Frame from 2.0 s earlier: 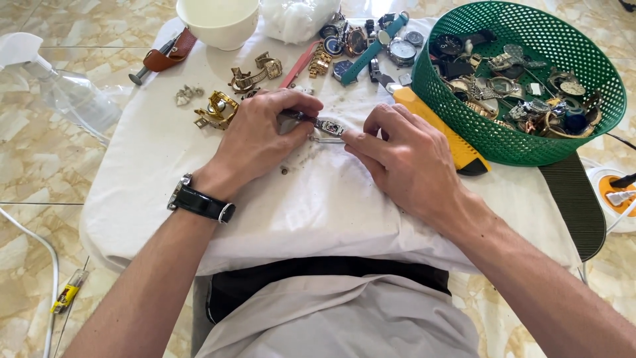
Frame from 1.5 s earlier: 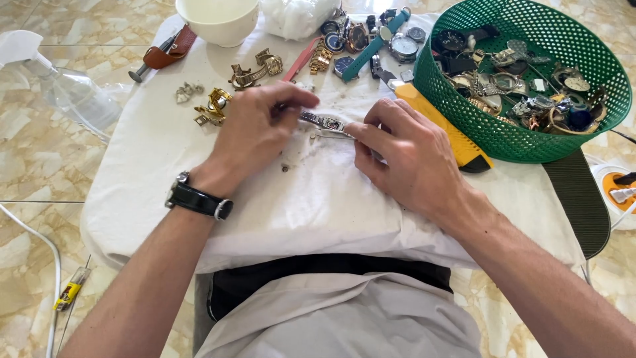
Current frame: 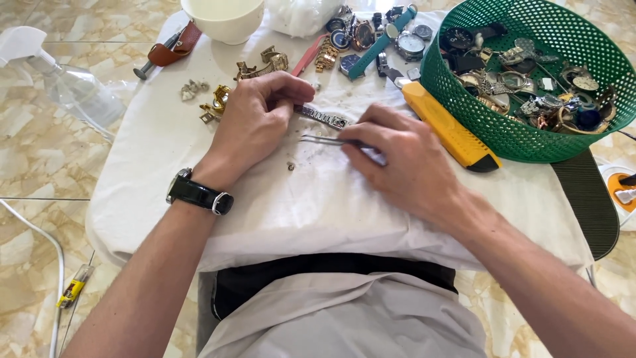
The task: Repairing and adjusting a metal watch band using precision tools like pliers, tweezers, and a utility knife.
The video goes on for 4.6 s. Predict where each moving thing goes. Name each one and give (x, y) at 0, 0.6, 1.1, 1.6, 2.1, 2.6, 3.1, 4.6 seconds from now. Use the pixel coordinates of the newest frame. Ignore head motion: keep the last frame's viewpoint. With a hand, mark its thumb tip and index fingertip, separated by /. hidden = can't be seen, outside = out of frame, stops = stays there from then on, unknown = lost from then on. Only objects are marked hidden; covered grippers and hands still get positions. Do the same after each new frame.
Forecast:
metal tweezers: (340, 141) (356, 138) (355, 136) (351, 137) (352, 138) (353, 141) stops
left hand: (287, 105)/(314, 95) (290, 105)/(313, 95) (288, 104)/(313, 95) (286, 104)/(313, 93) (289, 107)/(312, 97) (288, 108)/(311, 97) (290, 108)/(311, 98) (301, 127)/(320, 109)
right hand: (346, 147)/(340, 137) (363, 143)/(357, 134) (362, 143)/(356, 131) (355, 146)/(348, 129) (362, 143)/(356, 134) (361, 147)/(355, 136) (358, 150)/(352, 141) (355, 151)/(350, 142)

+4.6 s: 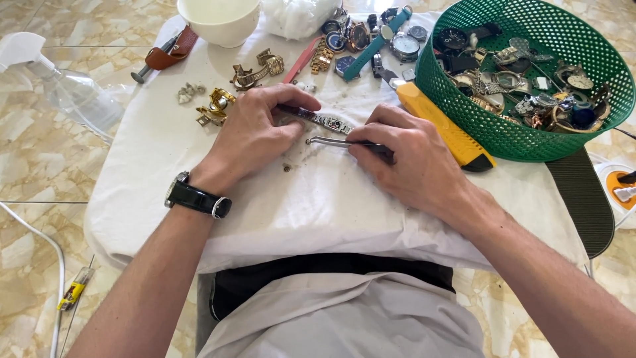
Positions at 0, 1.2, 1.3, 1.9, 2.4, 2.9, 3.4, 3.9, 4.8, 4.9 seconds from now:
metal tweezers: (348, 143) (347, 140) (347, 141) (325, 147) (322, 150) (321, 148) (349, 151) stops
tiny metal watch part: (282, 149) (282, 149) (282, 149) (282, 149) (284, 148) (285, 146) (311, 148) (313, 154) stops
left hand: (300, 127)/(319, 109) (271, 119)/(310, 101) (272, 117)/(310, 99) (264, 98)/(297, 87) (266, 104)/(299, 93) (268, 107)/(299, 95) (269, 107)/(300, 94) (280, 103)/(301, 98) stops
right hand: (354, 150)/(349, 142) (355, 148)/(350, 137) (352, 150)/(350, 139) (334, 151)/(328, 143) (331, 153)/(327, 146) (330, 153)/(324, 147) (359, 156)/(352, 147) stops

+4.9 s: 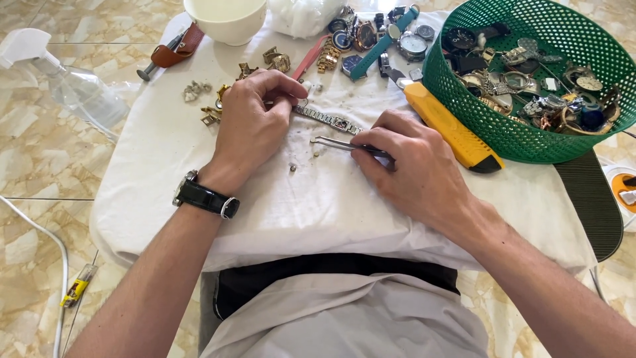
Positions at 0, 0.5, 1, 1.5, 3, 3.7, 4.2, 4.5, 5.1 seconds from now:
silver metal-band wristwatch: (340, 122) (335, 119) (340, 123) (340, 125) (322, 112) (338, 98) (345, 94) stops
metal tweezers: (352, 146) (330, 141) (397, 122) (365, 134) (395, 103) (383, 98) (401, 90) stops
left hand: (282, 104)/(306, 97) (266, 108)/(305, 94) (315, 120)/(324, 100) (322, 127)/(335, 101) (315, 73)/(314, 74) (319, 77)/(312, 70) (326, 81)/(321, 79) (320, 80)/(319, 82) (325, 84)/(320, 78)
right hand: (358, 155)/(354, 144) (336, 147)/(331, 137) (385, 126)/(384, 118) (368, 146)/(381, 131) (366, 107)/(370, 88) (353, 107)/(351, 98) (374, 76)/(377, 82) (376, 76)/(380, 81) (372, 83)/(379, 86)

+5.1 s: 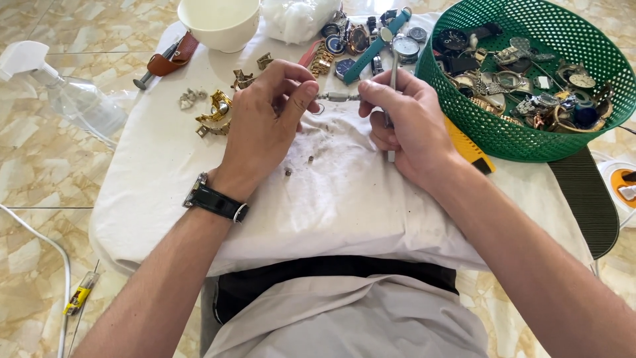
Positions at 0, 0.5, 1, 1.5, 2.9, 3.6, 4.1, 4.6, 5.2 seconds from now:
silver metal-band wristwatch: (338, 97) (333, 120) (334, 126) stops
metal tweezers: (392, 94) (385, 96) (391, 100) (377, 96) (420, 82) (421, 83) (417, 81) (397, 94) (372, 110)
left hand: (318, 89)/(314, 84) (307, 115)/(314, 102) (289, 108)/(306, 98) (272, 78)/(292, 69) (275, 69)/(291, 73) (279, 73)/(292, 76) (281, 72)/(292, 77) (292, 86)/(296, 81) (322, 139)/(327, 95)
right hand: (365, 88)/(372, 90) (359, 118)/(366, 112) (367, 101)/(373, 94) (379, 109)/(368, 93) (431, 97)/(440, 91) (432, 88)/(441, 89) (425, 87)/(441, 91) (415, 80)/(412, 90) (381, 112)/(374, 105)

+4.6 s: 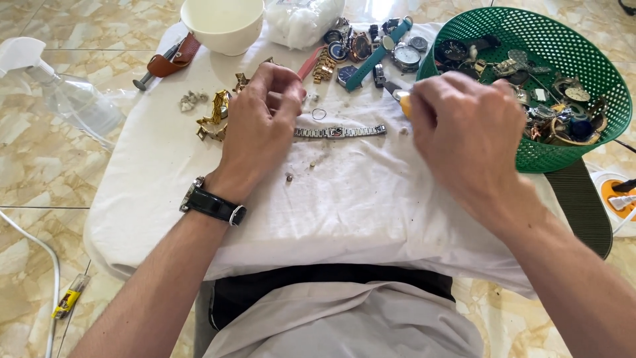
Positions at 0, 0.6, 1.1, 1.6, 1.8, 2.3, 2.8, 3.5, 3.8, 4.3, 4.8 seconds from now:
metal tweezers: (401, 102) (376, 117) (369, 126) (370, 126) (375, 122) (375, 137) (375, 134) (365, 91) (362, 98) (379, 89) (380, 101)
small rectangular watch case back: hidden (339, 110) (336, 123) (335, 128) (334, 130) (334, 130) (339, 129) stops
left hand: (297, 91)/(300, 85) (325, 144)/(331, 101) (323, 149)/(339, 109) (316, 143)/(338, 95) (316, 142)/(335, 95) (313, 142)/(338, 97) (315, 143)/(336, 97) (322, 125)/(331, 103) (321, 112)/(328, 108) (304, 103)/(310, 94) (296, 102)/(307, 81)
right hand: (419, 89)/(416, 98) (385, 119)/(378, 112) (383, 128)/(378, 123) (387, 128)/(381, 122) (398, 126)/(391, 120) (388, 146)/(380, 138) (383, 142)/(377, 133) (385, 113)/(362, 93) (381, 116)/(363, 110) (389, 112)/(370, 99) (376, 115)/(363, 99)

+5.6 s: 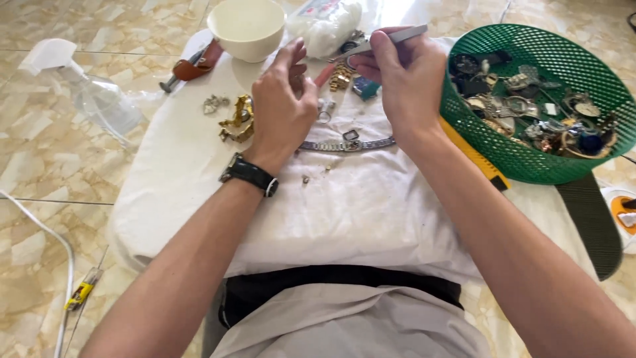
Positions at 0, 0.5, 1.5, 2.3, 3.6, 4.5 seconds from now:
metal tweezers: (383, 42) (361, 41) (360, 38) (371, 40) (376, 46) (381, 43)
small cotton tuft: hidden hidden hidden hidden (326, 39) (330, 69)
left hand: (305, 82)/(300, 38) (315, 92)/(298, 25) (324, 91)/(310, 38) (323, 95)/(301, 27) (332, 37)/(330, 59) (320, 58)/(318, 57)
right hand: (374, 38)/(373, 36) (363, 33)/(365, 40) (354, 45)/(361, 33) (363, 44)/(373, 37) (371, 47)/(377, 45) (370, 51)/(378, 44)

